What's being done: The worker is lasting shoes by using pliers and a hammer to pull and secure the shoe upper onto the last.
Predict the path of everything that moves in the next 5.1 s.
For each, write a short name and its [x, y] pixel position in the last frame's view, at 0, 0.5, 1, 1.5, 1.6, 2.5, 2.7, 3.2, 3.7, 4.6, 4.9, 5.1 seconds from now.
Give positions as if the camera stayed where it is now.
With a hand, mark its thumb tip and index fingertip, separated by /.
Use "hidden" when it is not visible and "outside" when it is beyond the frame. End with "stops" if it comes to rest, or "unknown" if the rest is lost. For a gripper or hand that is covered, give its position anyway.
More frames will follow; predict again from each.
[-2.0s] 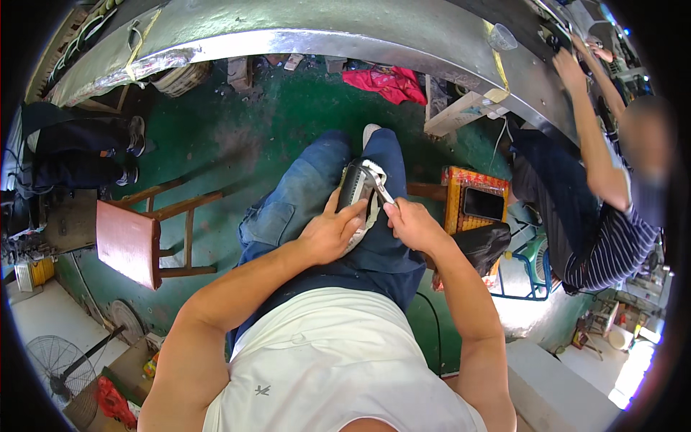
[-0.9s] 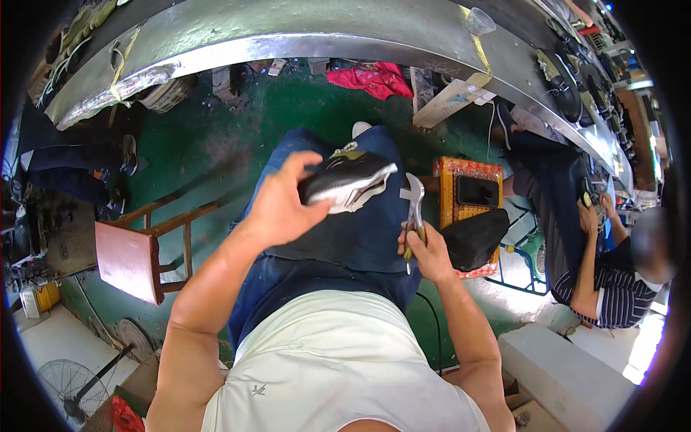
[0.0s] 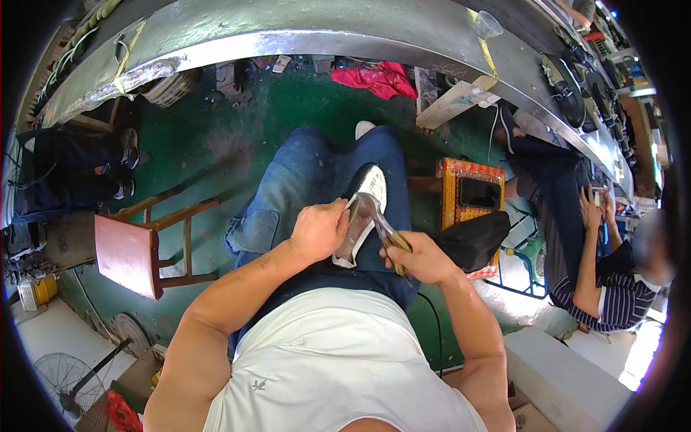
metal lasting pliers with hammer head: [384, 227] [391, 224] [379, 214] [381, 221] [391, 219] [383, 235] [385, 241] [378, 256] [400, 249] [405, 219] [406, 214] [405, 203]
black loafer on a last: [362, 214] [366, 213] [355, 215] [355, 213] [358, 212] [358, 213] [359, 215] [359, 212] [362, 213] [351, 191] [348, 83] [339, 48]
left hand: [346, 212]/[342, 209] [355, 217]/[350, 215] [343, 189]/[354, 186] [361, 190]/[356, 181] [365, 191]/[356, 183] [367, 195]/[348, 186] [371, 200]/[351, 186] [361, 215]/[343, 180] [357, 243]/[335, 195] [344, 166]/[352, 166] [307, 55]/[364, 65] [304, 27]/[359, 31]
right hand: [387, 254]/[388, 253] [398, 245]/[394, 244] [386, 234]/[396, 233] [380, 240]/[370, 245] [400, 238]/[388, 242] [394, 251]/[400, 244] [396, 257]/[404, 248] [392, 272]/[404, 266] [407, 259]/[409, 276] [408, 220]/[398, 236] [407, 221]/[400, 236] [404, 220]/[408, 226]

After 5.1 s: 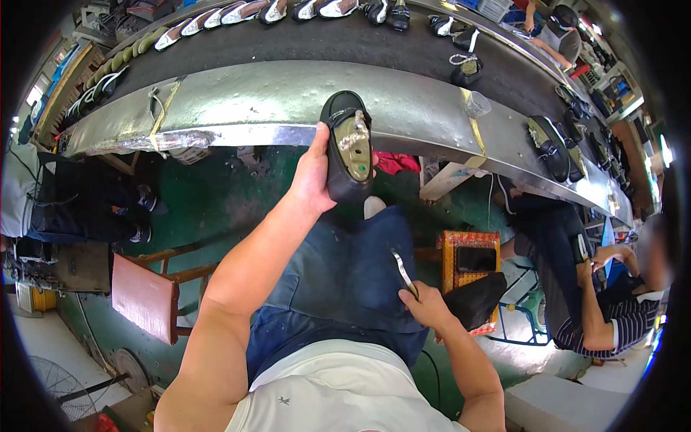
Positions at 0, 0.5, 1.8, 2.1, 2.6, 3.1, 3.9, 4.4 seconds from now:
metal lasting pliers with hammer head: [405, 275] [426, 143] [427, 143] [425, 148] [424, 136] [418, 119] [399, 274] [365, 293]
black loafer on a last: [348, 146] [353, 85] [439, 53] stops
black loafer on a last: [309, 9] [309, 9] [333, 2] [338, 1] [332, 7] [257, 61] [316, 225] [331, 290]
black loafer on a last: [339, 8] [339, 8] [339, 8] [351, 12] [344, 27] [279, 95] [246, 85] [246, 85]
left hand: [320, 126]/[364, 130] [361, 125]/[333, 89] [332, 14]/[317, 11] [345, 12]/[323, 10] [335, 30]/[315, 27] [244, 110]/[232, 88] [317, 209]/[305, 165] [332, 264]/[332, 236]
right hand: [404, 290]/[408, 295] [436, 160]/[448, 145] [442, 151]/[447, 129] [441, 155]/[445, 134] [434, 145]/[441, 124] [427, 133]/[438, 118] [390, 298]/[390, 292] [365, 320]/[361, 313]

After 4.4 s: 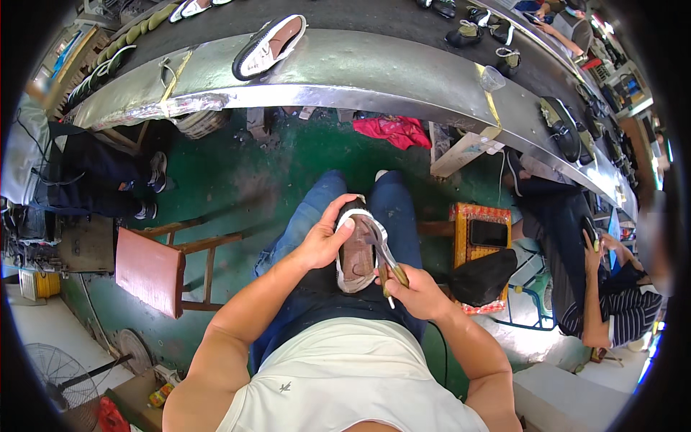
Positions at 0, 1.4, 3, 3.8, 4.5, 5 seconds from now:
metal lasting pliers with hammer head: [387, 255] [394, 210] [421, 219] [413, 237] [396, 278] [384, 275]
black loafer on a last: [355, 247] [368, 234] [395, 239] [376, 253] [386, 255] [375, 251]
left hand: [354, 224]/[354, 196] [368, 220]/[370, 192] [390, 219]/[396, 239] [364, 241]/[363, 245] [369, 287]/[356, 250] [370, 284]/[354, 250]
right hand: [386, 284]/[381, 277] [394, 229]/[397, 234] [403, 238]/[405, 224] [387, 260]/[393, 249] [423, 289]/[419, 269] [400, 292]/[400, 284]

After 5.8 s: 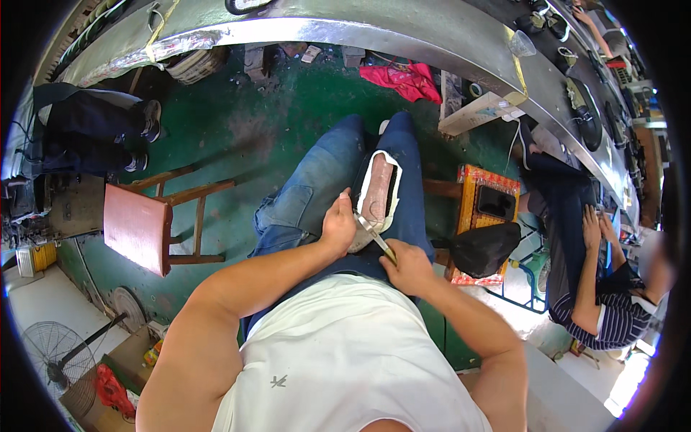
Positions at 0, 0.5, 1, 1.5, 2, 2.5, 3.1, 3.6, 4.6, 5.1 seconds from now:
metal lasting pliers with hammer head: [377, 238] [396, 215] [415, 193] [400, 198] [421, 220] [429, 223] [409, 214] [387, 214] [401, 180] [410, 218]
left hand: [342, 193]/[350, 191] [358, 202]/[356, 185] [373, 213]/[380, 188] [364, 219]/[347, 189] [356, 231]/[359, 179] [402, 178]/[393, 148] [371, 207]/[372, 196] [373, 182]/[363, 168] [372, 193]/[357, 167] [379, 197]/[363, 173]
right hand: [383, 260]/[389, 252] [407, 237]/[415, 224] [418, 225]/[422, 232] [403, 214]/[408, 227] [424, 230]/[414, 242] [422, 250]/[419, 245] [419, 237]/[423, 228] [385, 235]/[387, 232] [409, 188]/[412, 203] [421, 238]/[427, 246]

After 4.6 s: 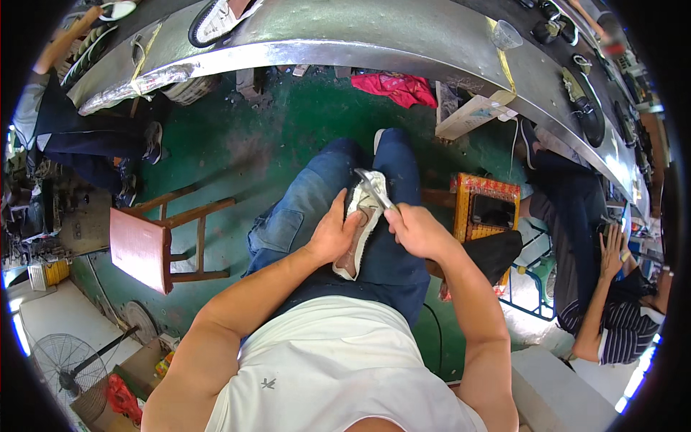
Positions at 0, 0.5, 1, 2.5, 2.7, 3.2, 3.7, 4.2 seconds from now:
metal lasting pliers with hammer head: [381, 198] [391, 238] [385, 262] [404, 203] [405, 197] [406, 190] [404, 199] [371, 226]
black loafer on a last: [361, 225] [358, 224] [364, 225] outside outside outside stops
black loafer on a last: [223, 17] [223, 17] [223, 17] [223, 17] [223, 21] [221, 31] [288, 164] [341, 219]
left hand: [354, 213]/[339, 186] [361, 216]/[348, 190] [366, 228]/[347, 194] outside outside outside [291, 108]/[302, 86] [336, 189]/[337, 160]
right hand: [388, 207]/[394, 221] [402, 259]/[410, 266] [396, 278]/[404, 271] [415, 206]/[396, 222] [415, 203]/[397, 219] [416, 196]/[397, 212] [407, 211]/[395, 220] [370, 256]/[371, 251]

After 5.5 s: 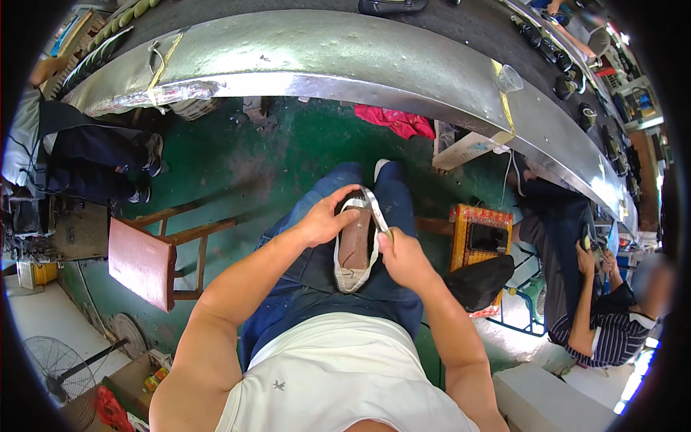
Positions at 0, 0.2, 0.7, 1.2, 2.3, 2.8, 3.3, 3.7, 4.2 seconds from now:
metal lasting pliers with hammer head: [379, 218] [402, 217] [386, 269] [379, 267] [392, 240] [410, 220] [392, 230] [391, 253] [399, 218]
black loafer on a last: [355, 242] [357, 240] [368, 241] [367, 243] [375, 234] [370, 234] stops
left hand: [356, 213]/[358, 187] [350, 229]/[349, 203] [356, 271]/[345, 235] [362, 275]/[348, 238] [354, 234]/[353, 220] [365, 242]/[369, 220] [356, 255]/[346, 233] [361, 276]/[346, 229] [359, 275]/[344, 227]
right hand: [382, 237]/[385, 242] [391, 241]/[393, 244] [403, 285]/[403, 265] [402, 283]/[399, 270] [398, 260]/[404, 258] [416, 234]/[413, 244] [397, 246]/[400, 261] [398, 263]/[395, 277] [405, 216]/[398, 235]

